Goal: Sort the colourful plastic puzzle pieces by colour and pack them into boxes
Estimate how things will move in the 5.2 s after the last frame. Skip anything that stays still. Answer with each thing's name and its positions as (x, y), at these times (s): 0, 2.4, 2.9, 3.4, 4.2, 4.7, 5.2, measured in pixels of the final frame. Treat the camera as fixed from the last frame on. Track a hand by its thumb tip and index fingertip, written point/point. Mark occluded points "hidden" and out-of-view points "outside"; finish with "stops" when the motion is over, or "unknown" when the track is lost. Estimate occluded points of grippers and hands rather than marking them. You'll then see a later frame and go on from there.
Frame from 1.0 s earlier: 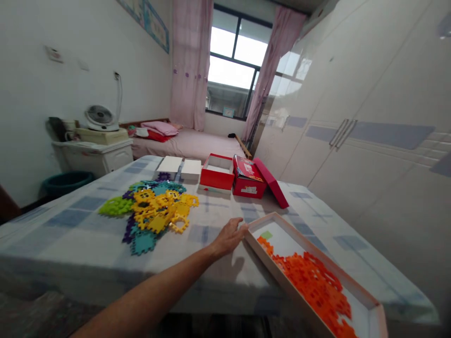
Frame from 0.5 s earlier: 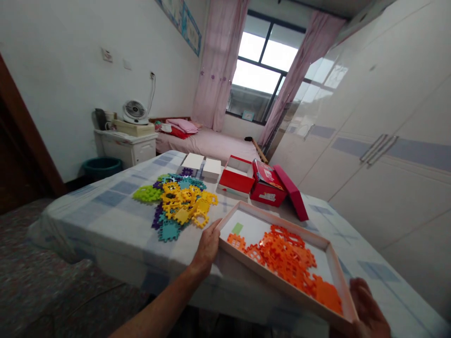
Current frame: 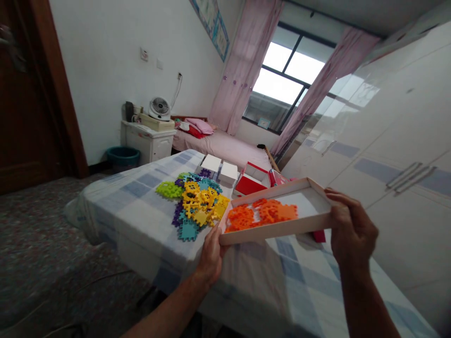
shallow pale pink box lid: (275, 212) hidden (375, 256) (343, 237) stops
pile of multicoloured puzzle pieces: (194, 202) (194, 202) (194, 202) (194, 202) (202, 202) (214, 201) (217, 206)
bunch of orange puzzle pieces: (259, 214) (230, 209) (230, 209) (230, 209) (230, 209) (251, 219) hidden
left hand: (221, 226)/(224, 220) (280, 252)/(277, 249) (276, 256)/(276, 256) (273, 257)/(278, 257) (214, 219)/(202, 197) (251, 227)/(248, 210) (233, 188)/(233, 180)

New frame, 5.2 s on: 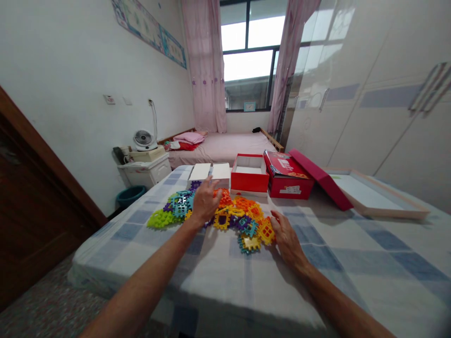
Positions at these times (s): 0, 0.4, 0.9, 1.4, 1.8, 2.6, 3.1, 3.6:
pile of multicoloured puzzle pieces: (215, 216) (220, 216) (218, 217) (221, 220) (221, 219) (221, 218) (220, 220) (224, 221)
left hand: (221, 191)/(220, 183) (197, 188)/(189, 188) (206, 191)/(201, 185) (232, 195)/(232, 186) (252, 198)/(248, 189) (207, 185)/(207, 188) (222, 183)/(220, 192) (240, 195)/(240, 194)
right hand: (270, 225)/(268, 212) (271, 219)/(269, 212) (267, 222)/(267, 213) (267, 222)/(266, 213) (275, 217)/(275, 209) (271, 218)/(271, 211) stops

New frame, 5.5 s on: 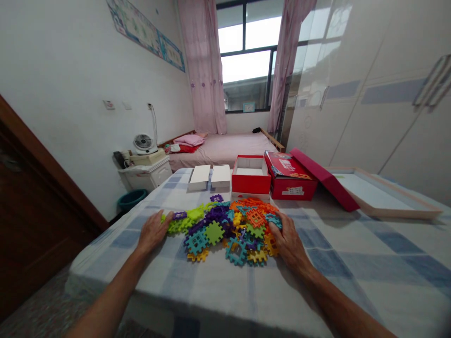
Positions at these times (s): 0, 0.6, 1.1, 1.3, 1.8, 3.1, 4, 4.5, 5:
pile of multicoloured puzzle pieces: (224, 226) (231, 227) (231, 229) (233, 227) (231, 229) (233, 229) (233, 231) (228, 230) (235, 232)
left hand: (171, 214)/(167, 212) (198, 205)/(194, 203) (252, 209)/(251, 204) (253, 218)/(251, 204) (221, 245)/(207, 216) (196, 211)/(200, 207) (239, 200)/(238, 207) (224, 199)/(225, 201) (194, 227)/(200, 221)
right hand: (273, 223)/(273, 212) (272, 223)/(272, 211) (271, 223)/(273, 213) (272, 223)/(273, 212) (269, 224)/(271, 213) (271, 224)/(271, 212) (270, 224)/(272, 210) (251, 233)/(247, 216) (232, 228)/(230, 210)

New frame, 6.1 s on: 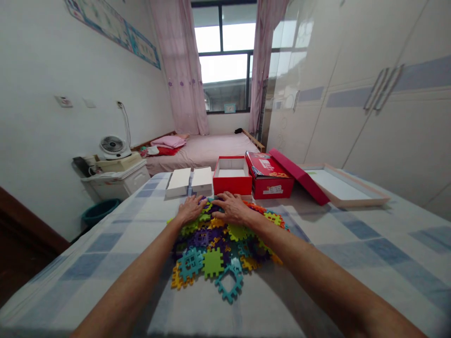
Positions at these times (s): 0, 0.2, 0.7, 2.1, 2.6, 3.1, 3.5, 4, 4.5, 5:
orange puzzle piece: hidden hidden hidden (291, 227) (291, 229) (295, 222) (304, 214) (295, 222) (297, 242) (322, 230)
left hand: (207, 199)/(207, 198) (217, 202)/(218, 203) (218, 239)/(217, 214) (171, 201)/(174, 204) (173, 202)/(175, 206) (175, 201)/(175, 206) (176, 201)/(175, 206) (176, 203)/(174, 206) stops
right hand: (212, 214)/(211, 203) (221, 214)/(219, 205) (245, 230)/(239, 214) (298, 218)/(295, 209) (288, 231)/(286, 218) (294, 225)/(290, 216) (298, 215)/(300, 212) (291, 220)/(288, 221) (295, 239)/(295, 239) (323, 224)/(324, 217)

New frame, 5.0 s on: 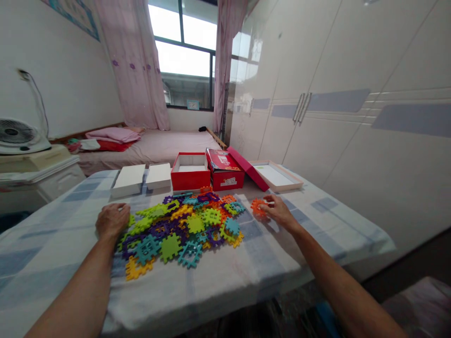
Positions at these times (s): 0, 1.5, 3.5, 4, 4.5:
left hand: (127, 206)/(126, 207) (104, 199)/(98, 196) (122, 210)/(117, 209) stops
right hand: (262, 205)/(264, 200) (271, 205)/(269, 194) (238, 217)/(232, 206) (243, 206)/(240, 199) (230, 208)/(227, 197)

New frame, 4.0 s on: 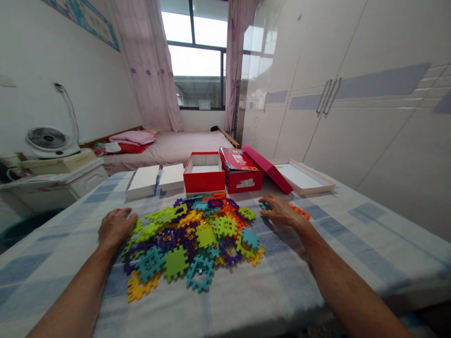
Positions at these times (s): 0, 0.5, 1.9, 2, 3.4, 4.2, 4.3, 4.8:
lime green puzzle piece: (247, 213) (250, 206) hidden hidden (247, 203) stops
right hand: (262, 212)/(258, 203) (246, 214)/(242, 201) (242, 212)/(242, 213) (242, 213)/(242, 215) (285, 198)/(283, 192) (242, 235)/(241, 228) (244, 232)/(243, 227) (239, 239)/(242, 228)

